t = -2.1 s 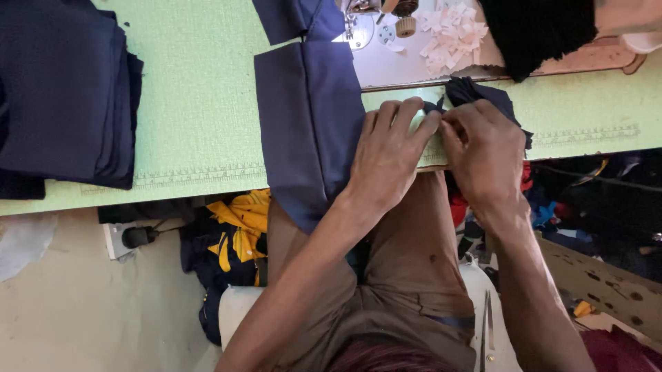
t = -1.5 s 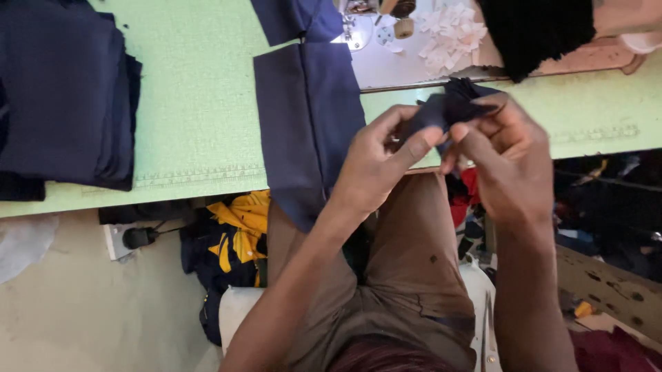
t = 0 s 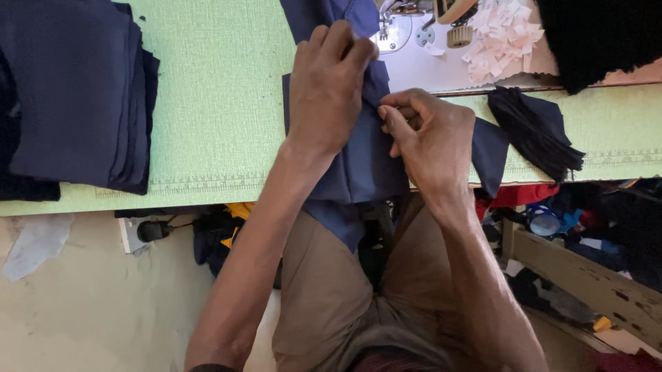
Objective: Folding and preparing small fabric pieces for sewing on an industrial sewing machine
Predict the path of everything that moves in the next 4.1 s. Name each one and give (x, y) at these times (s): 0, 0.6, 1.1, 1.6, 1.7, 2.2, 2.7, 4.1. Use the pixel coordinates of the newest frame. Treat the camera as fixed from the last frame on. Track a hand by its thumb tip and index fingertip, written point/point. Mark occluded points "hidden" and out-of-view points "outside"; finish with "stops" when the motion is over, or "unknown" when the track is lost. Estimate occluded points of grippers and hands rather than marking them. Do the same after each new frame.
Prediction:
navy fabric panel: (346, 153) (354, 143) (349, 137) (336, 135) (337, 134) (330, 124) (331, 109) (324, 91)
small navy fabric triangle: (372, 83) (385, 74) hidden hidden hidden hidden hidden hidden
left hand: (365, 54)/(367, 59) (383, 94)/(387, 64) (389, 73)/(388, 46) (375, 78)/(380, 62) (372, 89)/(379, 63) (362, 29)/(371, 29) (356, 15)/outside (368, 124)/(381, 97)
right hand: (384, 107)/(382, 107) (404, 72)/(392, 53) (576, 54)/(577, 24) (640, 79)/(632, 91) (660, 81)/(629, 127) (368, 191)/(366, 169) (448, 64)/(459, 37) (403, 85)/(421, 86)

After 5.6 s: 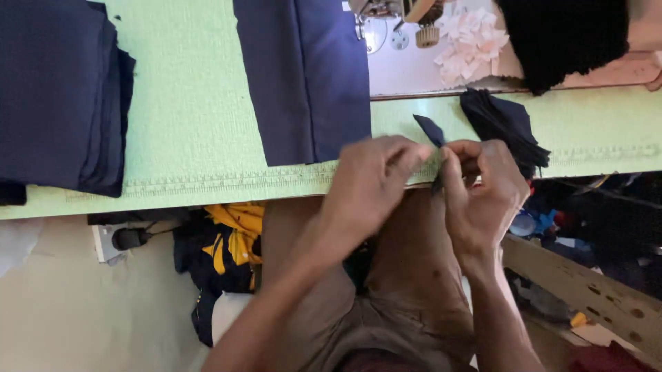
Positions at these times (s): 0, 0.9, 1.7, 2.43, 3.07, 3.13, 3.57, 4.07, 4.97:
navy fabric panel: (308, 72) (301, 71) (307, 69) (300, 42) (299, 27) (296, 26) (283, 3) (291, 11) (299, 16)
small navy fabric triangle: (434, 139) (360, 112) (367, 118) (362, 95) hidden hidden hidden hidden hidden
left hand: (430, 151)/(426, 164) (351, 104)/(354, 89) (358, 124)/(368, 109) (357, 99)/(362, 68) (351, 81)/(358, 69) (351, 85)/(357, 73) (350, 51)/(354, 38) (353, 63)/(352, 56) (53, 71)/(43, 75)
right hand: (450, 145)/(449, 151) (369, 126)/(370, 136) (379, 107)/(375, 101) (382, 73)/(371, 44) (434, 90)/(427, 69) (465, 92)/(456, 75) (616, 86)/(593, 90) (618, 83)/(577, 131) (375, 141)/(379, 146)

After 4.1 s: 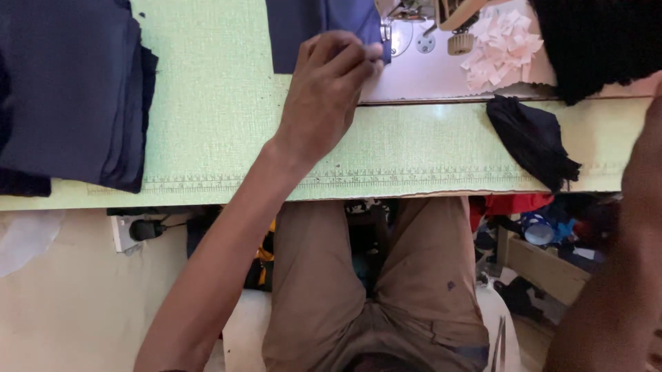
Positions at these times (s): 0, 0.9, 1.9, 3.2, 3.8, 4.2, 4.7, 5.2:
navy fabric panel: (62, 88) (85, 93) (301, 210) (346, 151) stops
small navy fabric triangle: hidden hidden hidden (504, 134) (420, 122) (379, 123) (385, 87) (630, 126)
left hand: (378, 72)/(378, 65) (83, 76)/(75, 80) (247, 96)/(282, 78) (471, 177)/(463, 140) (411, 139)/(402, 137) (382, 110)/(378, 110) (382, 67)/(378, 65) (517, 141)/(528, 110)
right hand: outside/(612, 147) (398, 152)/(402, 158) (358, 312)/(366, 299) (501, 152)/(523, 130) (414, 138)/(432, 136) (398, 135)/(406, 133) (399, 105)/(396, 107) outside

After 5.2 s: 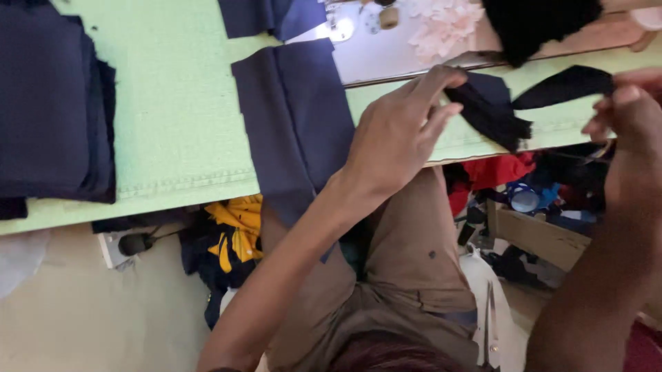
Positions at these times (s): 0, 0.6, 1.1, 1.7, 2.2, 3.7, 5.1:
navy fabric panel: (297, 129) (297, 129) (297, 129) (297, 129) (297, 129) (302, 144) (293, 125)
small navy fabric triangle: (567, 86) (571, 100) stops
small navy fabric triangle: hidden (474, 92) (415, 129) (318, 72) (308, 72) (316, 70) hidden
left hand: (455, 112)/(459, 81) (430, 117)/(437, 108) (402, 108)/(390, 132) (311, 53)/(304, 29) (312, 52)/(306, 32) (314, 56)/(304, 29) (335, 66)/(323, 51)
right hand: (609, 101)/(605, 85) (481, 98)/(487, 93) (432, 117)/(443, 96) (322, 85)/(330, 100) (334, 79)/(328, 91) (332, 96)/(326, 96) unknown

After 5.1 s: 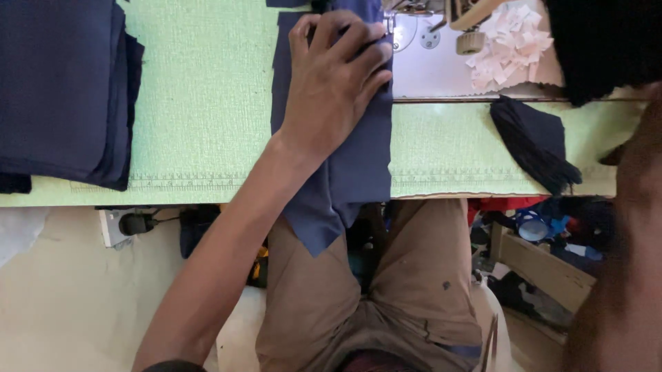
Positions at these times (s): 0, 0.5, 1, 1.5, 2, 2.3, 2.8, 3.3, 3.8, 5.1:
navy fabric panel: (339, 129) (342, 120) (334, 111) (324, 100) (333, 101) (333, 101) (333, 101) (333, 101) (334, 104) (338, 85)
small white label: hidden hidden hidden (450, 45) (424, 93) (409, 97) (394, 91) (388, 79) (394, 85) hidden
left hand: (395, 71)/(388, 54) (379, 51)/(383, 45) unknown

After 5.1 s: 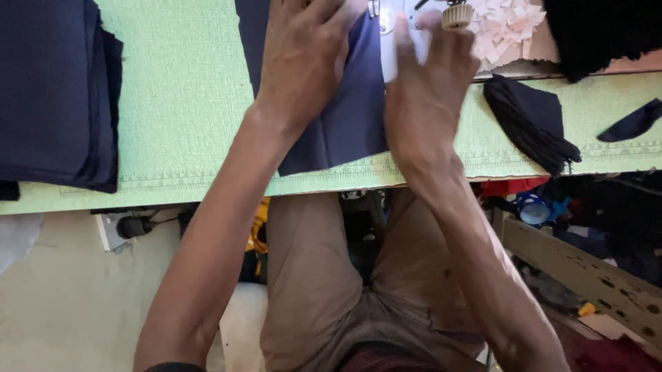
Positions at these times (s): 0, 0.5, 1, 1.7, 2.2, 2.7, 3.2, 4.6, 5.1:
navy fabric panel: (326, 77) (322, 57) (316, 58) (316, 58) (316, 58) (316, 58) (316, 58) (316, 39) (308, 30)
small navy fabric triangle: hidden hidden hidden (524, 102) (461, 128) (377, 107) (383, 102) (379, 86) (372, 55)
left hand: (336, 31)/(366, 2) (387, 103)/(390, 85) (473, 142)/(511, 112) (484, 136)/(515, 103) (458, 113)/(469, 120) (370, 86)/(370, 64) (375, 85)/(378, 54) (374, 83)/(379, 51) (364, 54)/(373, 22)
right hand: (415, 79)/(402, 22) (525, 124)/(536, 116) (512, 127)/(535, 114) (532, 102)/(538, 106) (473, 127)/(489, 114) (377, 132)/(380, 140) (394, 121)/(397, 137) (389, 60)/(389, 28) (404, 47)/(385, 4)

